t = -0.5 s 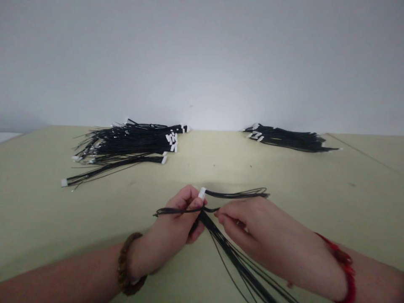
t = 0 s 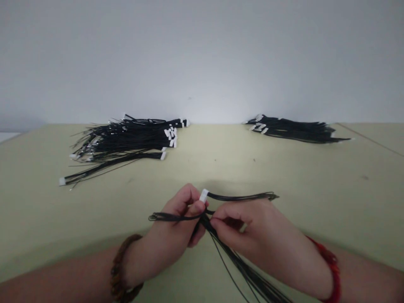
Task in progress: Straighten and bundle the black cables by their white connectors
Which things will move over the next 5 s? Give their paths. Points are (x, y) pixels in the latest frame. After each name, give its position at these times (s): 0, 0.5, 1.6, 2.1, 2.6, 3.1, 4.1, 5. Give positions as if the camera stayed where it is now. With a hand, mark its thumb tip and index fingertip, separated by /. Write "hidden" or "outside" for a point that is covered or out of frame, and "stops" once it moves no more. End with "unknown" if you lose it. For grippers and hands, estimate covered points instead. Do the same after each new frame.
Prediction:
black cable harness with white connectors: (209, 226) (212, 224) (213, 227) (213, 227) (214, 233) (212, 223) stops
left hand: (206, 199)/(201, 213) (208, 194)/(203, 208) (209, 194)/(206, 208) (209, 194)/(205, 210) (216, 202)/(210, 218) (209, 193)/(203, 211) stops
right hand: (218, 221)/(224, 240) (283, 210)/(283, 233) (239, 209)/(242, 217) (236, 213)/(242, 225) (234, 215)/(232, 219) (258, 244)/(262, 263) (277, 243)/(260, 252) (253, 251)/(246, 269)

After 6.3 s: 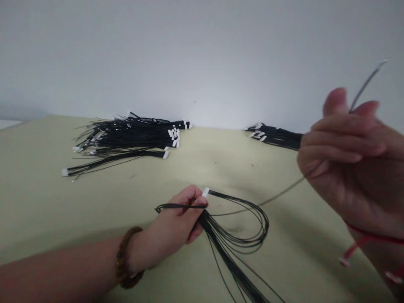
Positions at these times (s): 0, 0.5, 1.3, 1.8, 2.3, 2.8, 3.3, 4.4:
left hand: (209, 199)/(203, 211) (211, 199)/(205, 213) (210, 202)/(203, 215) (214, 207)/(203, 223) (208, 193)/(199, 207) (206, 194)/(200, 207) (205, 192)/(198, 204) (210, 202)/(204, 218)
right hand: (338, 114)/(317, 119) (229, 210)/(235, 221) (229, 213)/(237, 228) (228, 212)/(232, 226) (273, 263)/(259, 276) (263, 253)/(243, 260) (263, 263)/(240, 267) (226, 228)/(229, 245)

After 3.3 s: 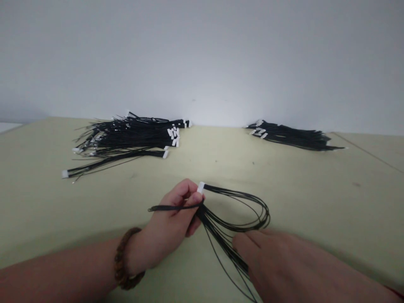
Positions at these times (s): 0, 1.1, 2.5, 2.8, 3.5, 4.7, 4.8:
black cable harness with white connectors: (207, 219) (209, 229) (209, 218) (208, 219) (210, 228) (209, 221) (209, 222)
left hand: (205, 191)/(198, 204) (210, 201)/(205, 217) (205, 188)/(198, 202) (205, 190)/(198, 203) (212, 201)/(203, 213) (207, 195)/(199, 209) (209, 196)/(201, 210)
right hand: (267, 263)/(243, 267) (227, 227)/(230, 245) unknown

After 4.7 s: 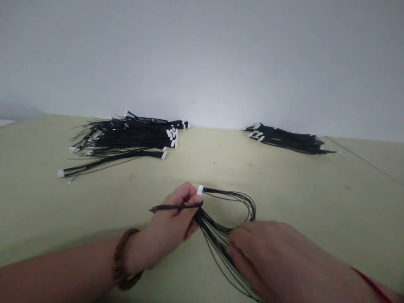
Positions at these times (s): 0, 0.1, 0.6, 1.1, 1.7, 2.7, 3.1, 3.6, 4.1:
black cable harness with white connectors: (206, 222) (206, 222) (207, 224) (206, 224) (209, 233) (204, 220) (206, 226) (205, 226) (207, 229)
left hand: (205, 196)/(197, 210) (207, 197)/(198, 211) (206, 198)/(198, 210) (204, 197)/(199, 210) (211, 204)/(202, 220) (204, 192)/(194, 205) (206, 200)/(199, 215) (205, 200)/(200, 212) (207, 202)/(200, 217)
right hand: (240, 246)/(245, 265) (225, 237)/(227, 251) (294, 214)/(293, 226) (256, 180)/(258, 192) (228, 214)/(232, 226) (275, 272)/(257, 277) (222, 236)/(221, 251) (218, 234)/(220, 250) (224, 238)/(226, 251)

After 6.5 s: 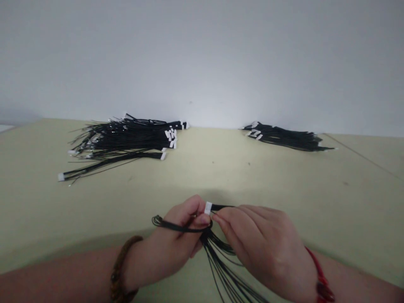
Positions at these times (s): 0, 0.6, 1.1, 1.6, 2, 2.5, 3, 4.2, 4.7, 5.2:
black cable harness with white connectors: (210, 240) (206, 226) (206, 227) (206, 227) (207, 230) (209, 234) (209, 236) (205, 222) (207, 231) (208, 230)
left hand: (216, 213)/(206, 230) (207, 199)/(199, 214) (209, 202)/(203, 216) (210, 202)/(202, 217) (208, 202)/(202, 216) (208, 206)/(201, 219) (209, 207)/(206, 222) (203, 196)/(197, 211) (211, 204)/(204, 220) (211, 205)/(205, 219)
right hand: (222, 227)/(220, 230) (252, 258)/(249, 276) (217, 233)/(219, 250) (222, 230)/(226, 243) (263, 199)/(254, 211) (236, 216)/(244, 232) (230, 220)/(239, 236) unknown

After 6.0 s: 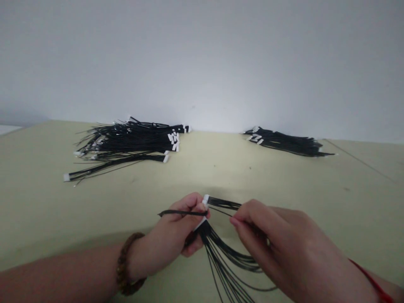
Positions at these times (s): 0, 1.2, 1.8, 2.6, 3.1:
left hand: (211, 207)/(206, 218) (211, 208)/(203, 219) (216, 211)/(209, 226) (207, 201)/(202, 215) (208, 203)/(202, 217)
right hand: (239, 224)/(246, 236) (245, 227)/(255, 252) (229, 235)/(223, 237) (252, 238)/(253, 242) (219, 238)/(217, 252)

